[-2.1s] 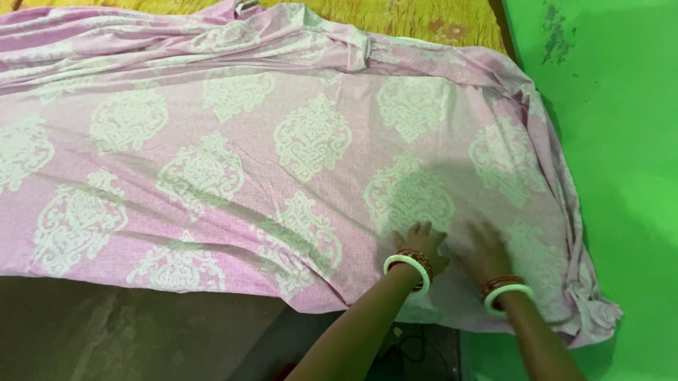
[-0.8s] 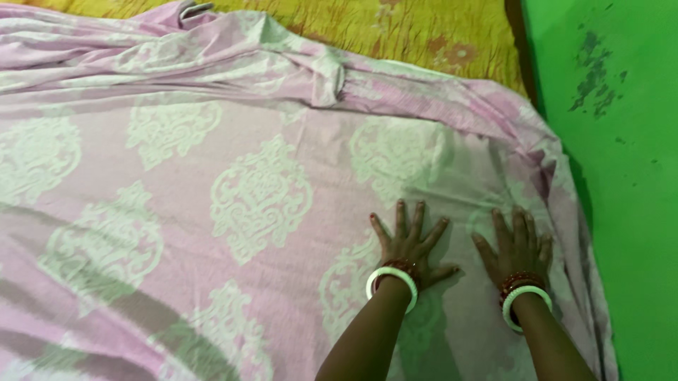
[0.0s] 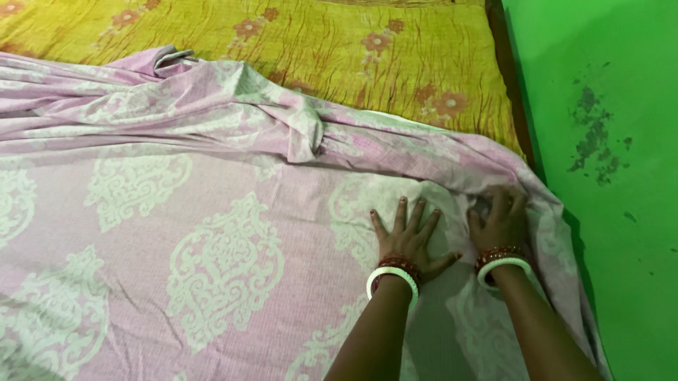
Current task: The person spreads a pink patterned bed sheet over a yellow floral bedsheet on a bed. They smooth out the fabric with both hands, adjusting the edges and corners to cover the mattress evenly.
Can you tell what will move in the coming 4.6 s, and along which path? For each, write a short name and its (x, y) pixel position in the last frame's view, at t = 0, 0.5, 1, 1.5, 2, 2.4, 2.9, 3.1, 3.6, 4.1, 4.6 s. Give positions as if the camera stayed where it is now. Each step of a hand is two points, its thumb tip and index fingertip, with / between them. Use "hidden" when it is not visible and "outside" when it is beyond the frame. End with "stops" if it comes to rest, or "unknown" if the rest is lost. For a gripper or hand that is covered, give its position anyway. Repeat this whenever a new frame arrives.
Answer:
pink patterned bed sheet: (244, 233) (239, 228) (233, 230) (237, 231) (232, 240) (231, 239) (246, 278) (261, 289) (234, 293) (202, 292) (173, 293)
left hand: (460, 259)/(436, 208) (455, 255)/(427, 204) (457, 254)/(430, 204) (430, 249)/(426, 208) (432, 239)/(427, 198) (437, 262)/(422, 219) outside/(446, 327) outside outside outside outside
right hand: (473, 214)/(493, 187) (480, 202)/(487, 185) (503, 185)/(532, 154) (491, 208)/(509, 182) (440, 215)/(463, 189) (461, 223)/(497, 206) (517, 356)/(554, 334) outside outside outside outside/(450, 374)

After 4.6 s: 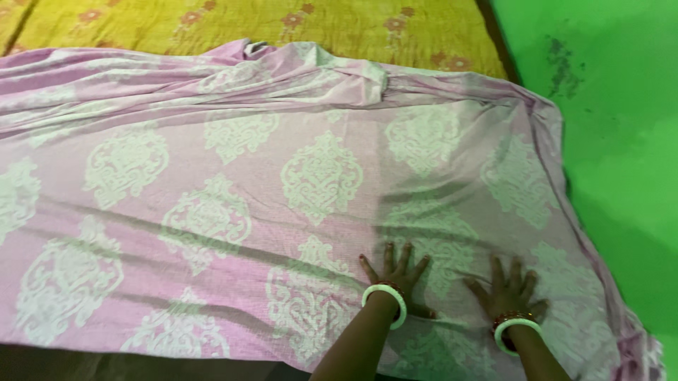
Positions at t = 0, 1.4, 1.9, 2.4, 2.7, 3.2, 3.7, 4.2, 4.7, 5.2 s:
pink patterned bed sheet: (286, 206) (280, 189) (300, 195) (297, 194) (281, 182) (297, 188) (298, 185) (260, 181) (244, 184) (212, 174)
left hand: (437, 322)/(427, 255) (367, 287)/(371, 226) (376, 307)/(382, 241) (335, 324)/(356, 259) (293, 355)/(342, 292) (304, 328)/(309, 318) (307, 351)/(306, 337) (271, 319)/(283, 307) (234, 318)/(262, 293) (197, 335)/(245, 290)
right hand: (468, 279)/(497, 257) (409, 245)/(428, 225) (434, 262)/(458, 248) (381, 266)/(409, 252) (376, 280)/(405, 265) (346, 353)/(372, 306) (383, 364)/(384, 352) (320, 311)/(326, 289) (250, 326)/(292, 284) (250, 304)/(294, 260)

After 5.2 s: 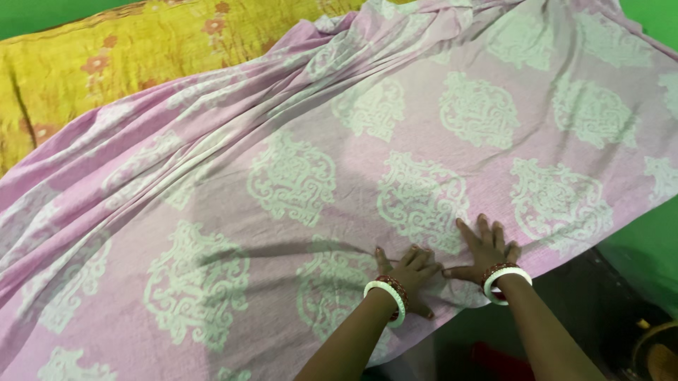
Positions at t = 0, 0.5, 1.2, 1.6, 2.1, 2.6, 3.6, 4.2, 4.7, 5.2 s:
pink patterned bed sheet: (339, 180) (304, 187) (248, 221) (266, 219) (264, 218) (238, 227) (240, 236) (228, 240) (202, 232) (195, 229)
left hand: (429, 322)/(440, 265) (389, 342)/(398, 274) (310, 356)/(333, 304) (315, 370)/(316, 342) outside outside/(241, 354) outside/(213, 362) outside/(185, 377) (163, 374)/(174, 336) outside/(136, 340)
right hand: (445, 277)/(460, 223) (419, 278)/(432, 242) (411, 280)/(429, 253) (391, 329)/(378, 302) (402, 349)/(397, 341) (287, 343)/(289, 307) (249, 369)/(252, 345) (228, 374)/(229, 366) (213, 343)/(222, 316) (201, 336)/(220, 305)

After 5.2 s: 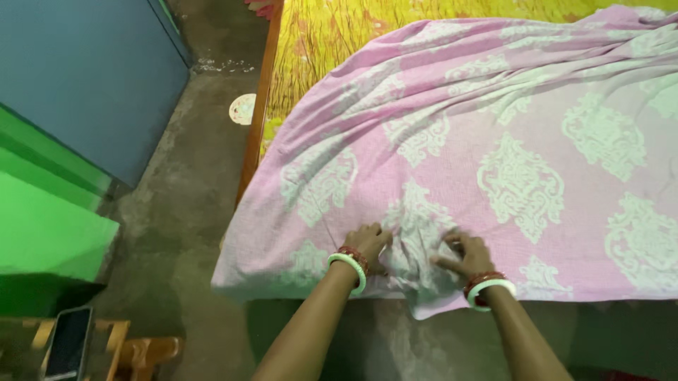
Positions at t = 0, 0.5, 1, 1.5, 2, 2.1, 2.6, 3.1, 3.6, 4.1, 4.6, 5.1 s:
pink patterned bed sheet: (466, 169) (455, 161) (451, 159) (466, 153) (493, 146) (493, 149) (458, 134) (450, 130) (483, 130) (501, 123) (522, 117) (523, 110)
left hand: (383, 276)/(387, 245) (354, 255)/(355, 249) (338, 207)/(318, 164) (344, 196)/(342, 179) (352, 167)/(337, 152) (360, 165)/(342, 150) (331, 146)/(325, 144) (342, 135)/(339, 124) (363, 141)/(365, 125) (392, 127)/(391, 100) (394, 120)/(401, 119) (386, 126)/(400, 124)
right hand: (434, 261)/(448, 242) (403, 244)/(407, 241) (369, 221)/(406, 189) (380, 201)/(422, 179) (376, 190)/(415, 163) (376, 189)/(415, 163) (374, 163)/(402, 155) (374, 158)/(401, 154) (378, 156)/(408, 156) (396, 150)/(427, 150) (417, 148)/(445, 150) (412, 105)/(441, 109)

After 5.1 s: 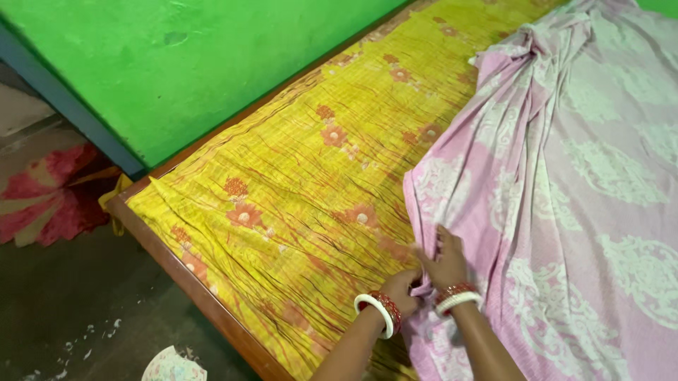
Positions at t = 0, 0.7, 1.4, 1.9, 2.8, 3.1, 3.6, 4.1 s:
pink patterned bed sheet: (567, 206) (526, 214) (528, 203) (547, 194) (572, 173) (564, 162) (555, 157) (519, 141)
left hand: (419, 298)/(426, 281) (348, 250)/(350, 242) (397, 279)/(401, 283) (411, 249)/(405, 220) (443, 241)/(438, 213) (430, 259)/(431, 217) (435, 235)/(436, 231) (363, 161)/(392, 168)
right hand: (417, 251)/(440, 230) (348, 274)/(344, 269) (446, 250)/(444, 244) (443, 250)/(433, 251) (517, 241)/(522, 238) (488, 195)/(517, 181) (490, 177)/(496, 167) (383, 180)/(379, 162)

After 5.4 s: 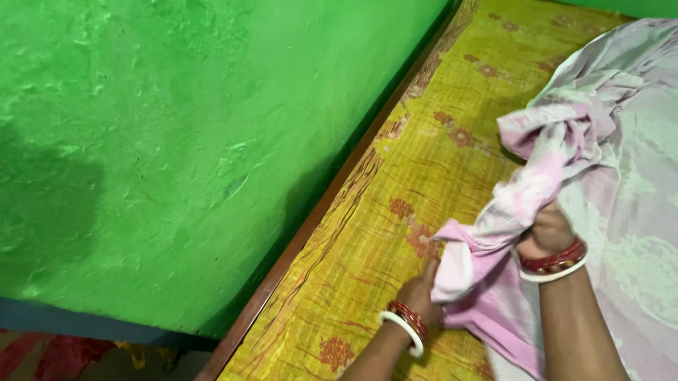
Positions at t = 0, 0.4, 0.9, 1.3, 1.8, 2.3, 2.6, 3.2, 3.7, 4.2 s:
pink patterned bed sheet: (604, 201) (571, 213) (558, 221) (561, 230) (551, 245) (573, 272) (616, 301) (615, 351) outside outside
left hand: (443, 304)/(435, 250) (413, 268)/(414, 253) (395, 295)/(382, 268) (371, 243)/(357, 238) (399, 283)/(349, 253) (396, 322)/(366, 300) (383, 307)/(372, 311) (398, 346)/(381, 335) (339, 379)/(340, 347) outside
right hand: (519, 198)/(513, 194) (464, 224)/(471, 217) (429, 294)/(440, 263) (425, 294)/(425, 295) (435, 299)/(451, 282) (425, 343)/(443, 306) outside/(446, 372) outside outside outside

